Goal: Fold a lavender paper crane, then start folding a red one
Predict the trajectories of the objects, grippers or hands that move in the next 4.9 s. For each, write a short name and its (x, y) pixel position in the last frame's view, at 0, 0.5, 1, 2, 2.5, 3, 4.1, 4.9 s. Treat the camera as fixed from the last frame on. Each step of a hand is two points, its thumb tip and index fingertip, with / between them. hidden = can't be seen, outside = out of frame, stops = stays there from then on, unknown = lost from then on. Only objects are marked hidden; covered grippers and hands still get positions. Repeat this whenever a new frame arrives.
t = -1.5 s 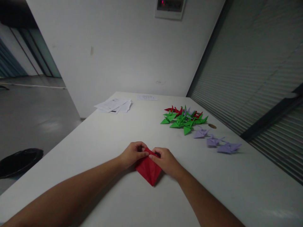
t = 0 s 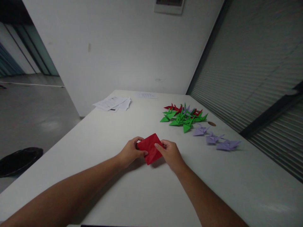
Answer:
partly folded red origami paper: (151, 149) (151, 149) (146, 146) (146, 145) (147, 147) (149, 152) (155, 154) (156, 152)
left hand: (149, 153)/(145, 143) (150, 153)/(146, 143) (146, 145)/(141, 141) (146, 146)/(141, 142) (148, 149)/(143, 144) (149, 154)/(147, 146) (152, 163)/(151, 147) (150, 165)/(148, 139)
right hand: (155, 144)/(157, 150) (154, 144)/(156, 149) (156, 143)/(156, 141) (153, 146)/(153, 145) (152, 147)/(153, 144) (151, 149)/(153, 144) (154, 144)/(160, 137) (157, 141)/(163, 136)

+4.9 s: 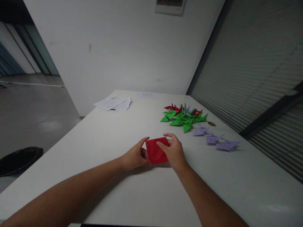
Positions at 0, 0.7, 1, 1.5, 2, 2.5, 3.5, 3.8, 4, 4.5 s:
partly folded red origami paper: (157, 151) (151, 150) (146, 143) (149, 147) (149, 146) (148, 144) (150, 146) (148, 148) stops
left hand: (151, 165)/(148, 139) (150, 150)/(146, 142) (145, 143)/(141, 140) (148, 147)/(143, 144) (148, 147)/(143, 144) (147, 145)/(142, 143) (148, 147)/(143, 138) (147, 148)/(143, 139) (147, 148)/(145, 140) (148, 150)/(146, 142)
right hand: (157, 141)/(164, 136) (155, 142)/(157, 141) (155, 144)/(158, 145) (155, 146)/(160, 150) (153, 146)/(158, 148) (155, 145)/(155, 138) (156, 145)/(159, 136) (161, 157)/(152, 150) (161, 157)/(152, 155) (155, 154)/(153, 155)

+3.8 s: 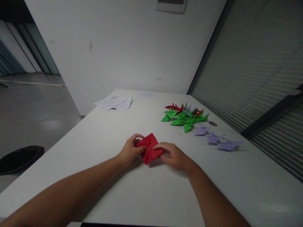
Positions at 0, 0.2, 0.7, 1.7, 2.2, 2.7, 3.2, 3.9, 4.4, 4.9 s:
partly folded red origami paper: (150, 148) (150, 149) (150, 150) (152, 150) (152, 151) (148, 149) (145, 144) (144, 143) (144, 146) (149, 141)
left hand: (148, 147)/(144, 139) (148, 148)/(146, 140) (149, 150)/(148, 142) (152, 152)/(148, 140) (153, 155)/(150, 142) (153, 150)/(148, 141) (150, 145)/(143, 138) (149, 144)/(143, 138) (146, 139)/(142, 140) (137, 133)/(135, 134)
right hand: (163, 157)/(153, 150) (162, 157)/(153, 155) (157, 155)/(154, 155) (155, 146)/(159, 142) (154, 145)/(157, 139) (153, 143)/(155, 145) (148, 150)/(152, 156) (146, 154)/(150, 159) (147, 156)/(151, 162) (152, 151)/(154, 156)

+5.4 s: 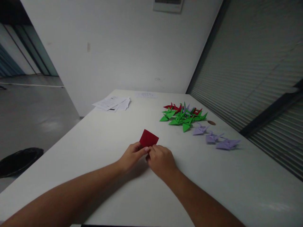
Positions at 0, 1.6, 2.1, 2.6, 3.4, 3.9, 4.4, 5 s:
partly folded red origami paper: (148, 139) (143, 141) (143, 140) (142, 139) (144, 142) (146, 146) (148, 148) (148, 151)
left hand: (150, 149)/(152, 146) (144, 147)/(146, 144) (145, 154)/(148, 145) (141, 142)/(143, 140) (147, 151)/(145, 143) (148, 155)/(147, 148) (149, 154)/(148, 150) (145, 145)/(142, 143)
right hand: (151, 153)/(150, 155) (146, 156)/(145, 145) (146, 158)/(139, 145) (145, 160)/(140, 143) (156, 147)/(152, 135) (150, 145)/(151, 146) (153, 144)/(155, 149) (152, 146)/(154, 151)

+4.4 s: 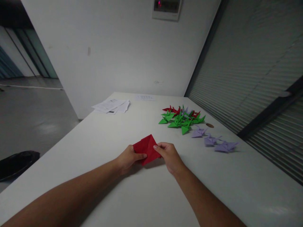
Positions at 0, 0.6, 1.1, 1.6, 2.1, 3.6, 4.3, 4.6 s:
left hand: (149, 156)/(147, 152) (145, 147)/(142, 145) (147, 155)/(146, 146) (146, 152)/(145, 146) (147, 155)/(147, 147) (150, 163)/(149, 152) stops
right hand: (153, 146)/(155, 151) (152, 148)/(153, 153) (153, 145)/(154, 149) (163, 153)/(152, 144) (157, 152)/(153, 152) (153, 147)/(157, 148) (153, 144)/(158, 141) (151, 146)/(156, 141)

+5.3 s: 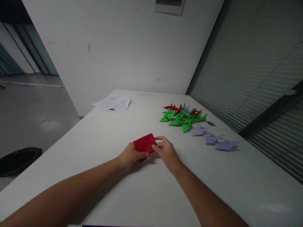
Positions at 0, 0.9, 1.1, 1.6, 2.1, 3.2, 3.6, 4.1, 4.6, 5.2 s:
partly folded red origami paper: (145, 146) (151, 140) (151, 142) (151, 145) (152, 150) (150, 154) (149, 154) (151, 155) (152, 156) (155, 153)
left hand: (151, 155)/(149, 148) (147, 146)/(142, 142) (147, 148)/(144, 143) (148, 151)/(144, 144) (149, 153)/(149, 152) (146, 146)/(146, 147) (142, 144)/(145, 146) (145, 144)/(146, 146) (146, 146)/(146, 146) (147, 149)/(144, 149)
right hand: (151, 145)/(154, 140) (154, 144)/(158, 139) (154, 145)/(158, 139) (154, 148)/(156, 141) (154, 147)/(153, 140) (156, 150)/(148, 147) (155, 150)/(146, 147) (155, 152)/(146, 149) (152, 148)/(152, 153) (156, 144)/(157, 146)

